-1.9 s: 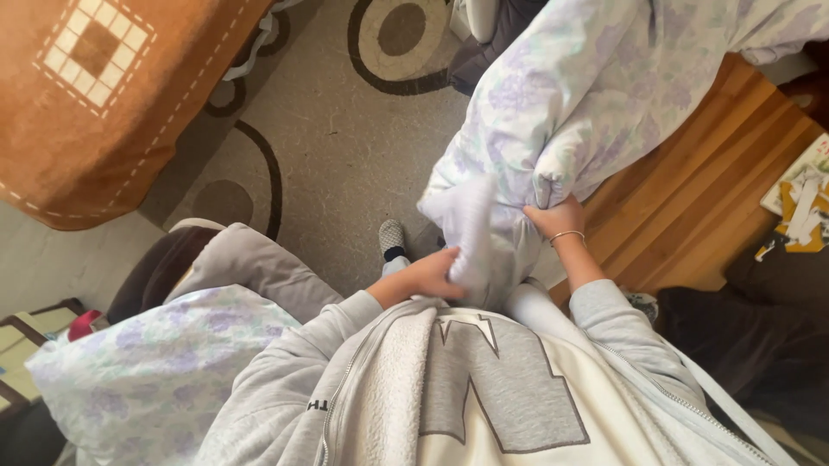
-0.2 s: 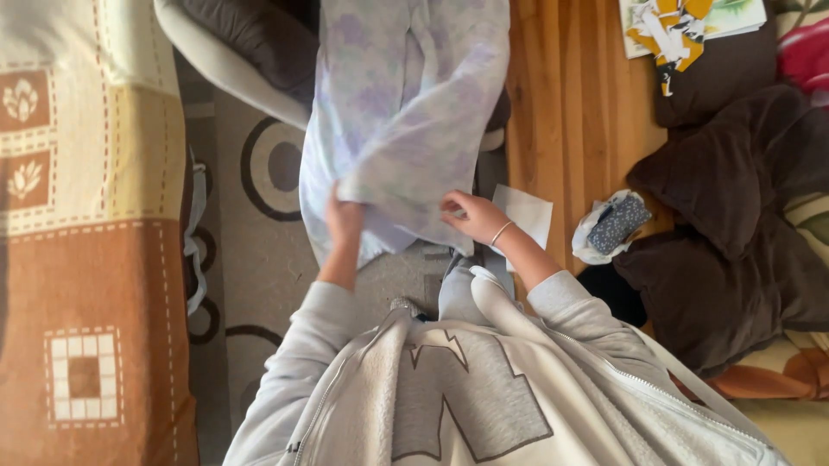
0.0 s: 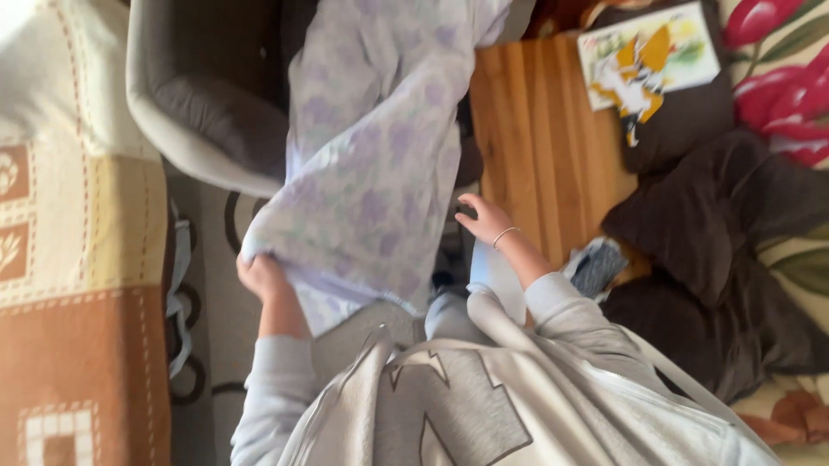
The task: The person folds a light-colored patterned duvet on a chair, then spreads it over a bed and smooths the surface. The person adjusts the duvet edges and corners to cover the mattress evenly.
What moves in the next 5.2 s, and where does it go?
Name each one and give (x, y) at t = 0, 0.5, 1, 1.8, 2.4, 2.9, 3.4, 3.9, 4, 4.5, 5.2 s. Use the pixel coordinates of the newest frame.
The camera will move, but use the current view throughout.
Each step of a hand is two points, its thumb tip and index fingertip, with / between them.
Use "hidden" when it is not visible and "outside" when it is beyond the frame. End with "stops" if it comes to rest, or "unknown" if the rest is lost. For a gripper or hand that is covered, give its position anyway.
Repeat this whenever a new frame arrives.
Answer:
light lilac floral duvet: (369, 168) (378, 137) (388, 101) (377, 120) (364, 90) (333, 92) (340, 92) (354, 129) (358, 140) (371, 201) (385, 319)
left hand: (273, 256)/(258, 239) (240, 249)/(226, 241) (296, 229)/(283, 197) (336, 172)/(353, 147) (336, 197)/(351, 164) (341, 192)/(350, 159) (339, 195)/(345, 151) (322, 222)/(326, 211) (320, 232)/(323, 224) (353, 289)/(349, 280) (320, 426)/(318, 424)
right hand: (456, 214)/(459, 198) (471, 116)/(478, 112) (412, 81)/(421, 70) (411, 152)/(411, 149) (355, 61)/(372, 30) (361, 118)/(373, 100) (377, 133)/(389, 124) (396, 141)/(402, 128) (399, 152)/(406, 137) (404, 231)/(397, 206) (367, 384)/(342, 367)

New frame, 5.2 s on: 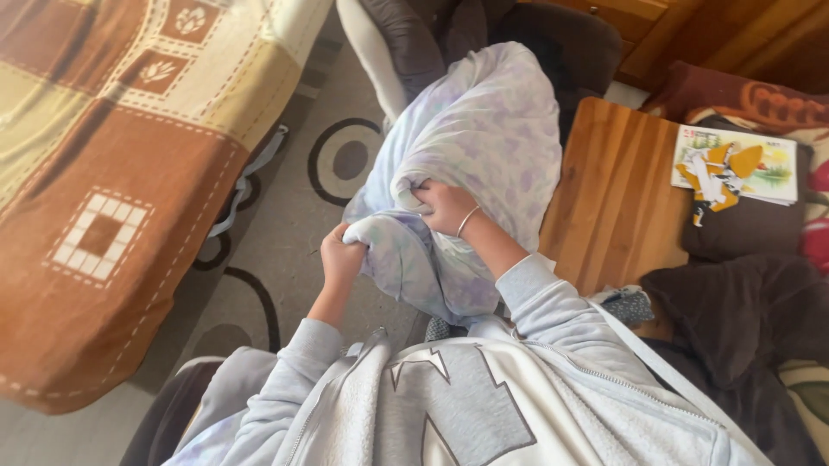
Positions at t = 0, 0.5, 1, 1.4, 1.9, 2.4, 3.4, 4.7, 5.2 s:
light lilac floral duvet: (460, 175) (382, 200) (289, 271) (238, 304) (256, 285) (314, 228) (310, 232) (331, 235) (272, 206)
left hand: (363, 239)/(362, 238) (238, 264)/(237, 262) (142, 315)/(138, 317) (86, 344)/(80, 348) (160, 304)/(152, 308) (294, 238)/(270, 206) (301, 295)/(293, 276) (276, 244)/(276, 239) (128, 166)/(134, 151)
right hand: (421, 216)/(408, 196) (308, 234)/(288, 218) (203, 271)/(189, 261) (137, 292)/(124, 287) (171, 319)/(174, 280) (300, 224)/(285, 220) (283, 260)/(320, 248) (305, 226)/(342, 211) (291, 178)/(323, 162)

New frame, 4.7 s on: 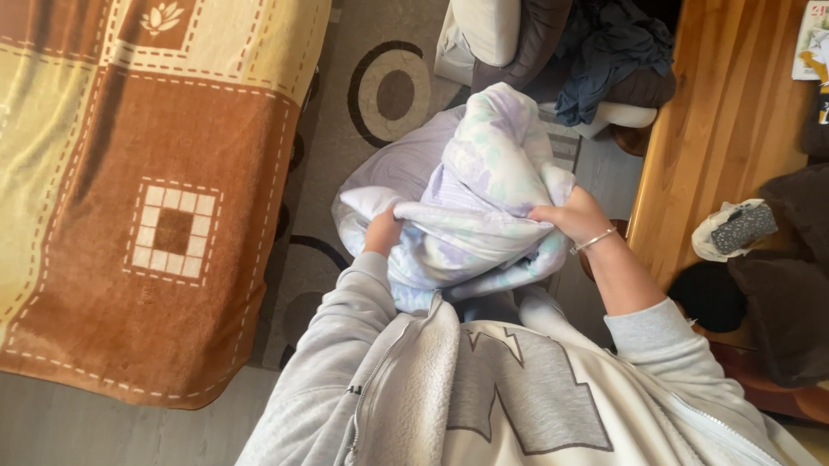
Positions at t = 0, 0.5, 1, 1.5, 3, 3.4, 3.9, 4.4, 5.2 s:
light lilac floral duvet: (460, 201) (417, 184) (360, 125) (289, 44) (316, 93) (316, 93) (316, 93) (337, 111) (314, 103)
left hand: (403, 219)/(398, 213) (310, 177)/(313, 157) (256, 110)/(253, 89) (169, 15)/outside (203, 111)/(199, 117) (304, 178)/(299, 182) (366, 205)/(363, 206) (358, 199)/(360, 200) (345, 221)/(348, 224)
right hand: (525, 216)/(542, 187) (470, 155)/(490, 127) (361, 60)/(365, 30) outside (348, 90)/(345, 81) (433, 180)/(434, 162) (418, 208)/(423, 186) (408, 198)/(421, 179) (383, 196)/(385, 191)

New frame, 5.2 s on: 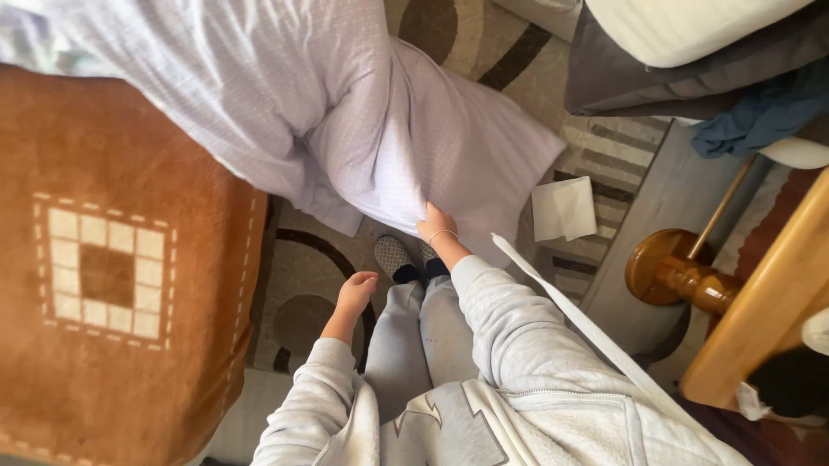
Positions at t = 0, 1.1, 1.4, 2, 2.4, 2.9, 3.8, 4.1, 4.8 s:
light lilac floral duvet: (330, 110) (339, 188) (334, 188) (282, 163) (158, 129) outside outside (71, 123) (71, 123)
left hand: (374, 280)/(376, 275) (336, 377)/(348, 368) (380, 400)/(357, 379) outside outside outside outside outside outside
right hand: (421, 222)/(423, 210) (396, 321)/(392, 281) (427, 314)/(438, 300) outside outside outside outside outside outside

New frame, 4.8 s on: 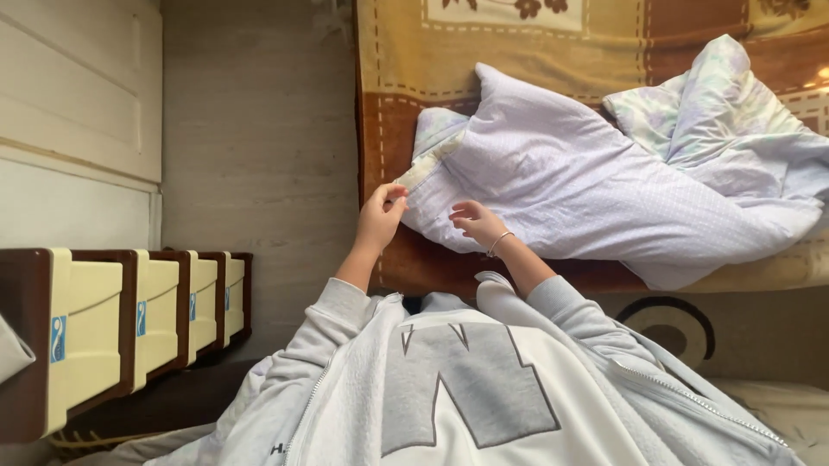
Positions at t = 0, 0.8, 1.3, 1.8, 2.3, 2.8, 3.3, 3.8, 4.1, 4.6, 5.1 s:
light lilac floral duvet: (622, 181) (622, 181) (622, 181) (622, 181) (622, 181) (501, 201) (500, 214) (508, 201) (530, 182) (535, 107) (506, 24)
left hand: (403, 204)/(403, 192) (266, 153)/(276, 151) (281, 110)/(292, 111) (346, 27)/(354, 34) (439, 49)/(440, 57) (430, 80)/(428, 85) (450, 117)/(444, 114) (457, 108)/(456, 110) (474, 70)/(475, 72) outside outside
right hand: (454, 226)/(453, 212) (338, 175)/(340, 168) (377, 161)/(380, 157) (417, 129)/(422, 127) (408, 67)/(416, 68) (438, 107)/(465, 110) (466, 121)/(496, 125) (471, 144)/(494, 142) (481, 126)/(506, 124) (464, 69)/(498, 56) outside

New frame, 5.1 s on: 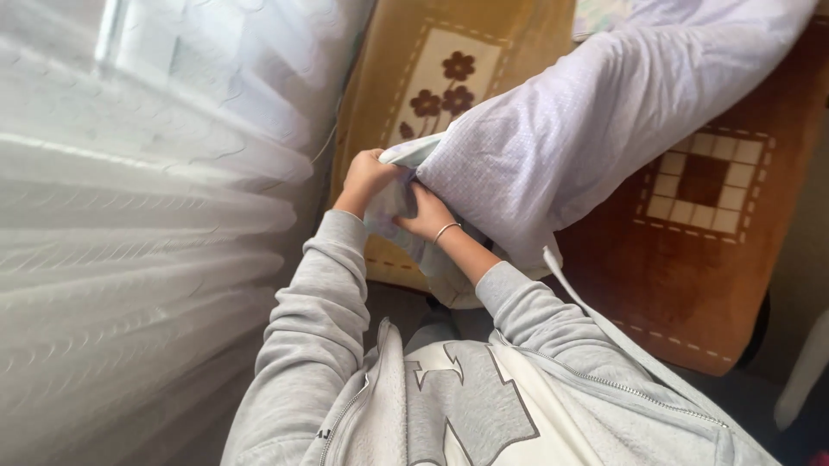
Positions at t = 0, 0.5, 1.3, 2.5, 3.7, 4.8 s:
light lilac floral duvet: (557, 142) (503, 138) (502, 134) (552, 169) (604, 205) (604, 205)
left hand: (402, 173)/(396, 166) (329, 206)/(317, 195) (375, 176)/(382, 182) (687, 268)/(670, 249) (695, 360)/(685, 339) (459, 172)/(453, 153)
right hand: (387, 223)/(406, 180) (374, 244)/(375, 211) (385, 180)/(380, 165) (664, 264)/(700, 247) (677, 357)/(687, 349) (489, 184)/(489, 164)

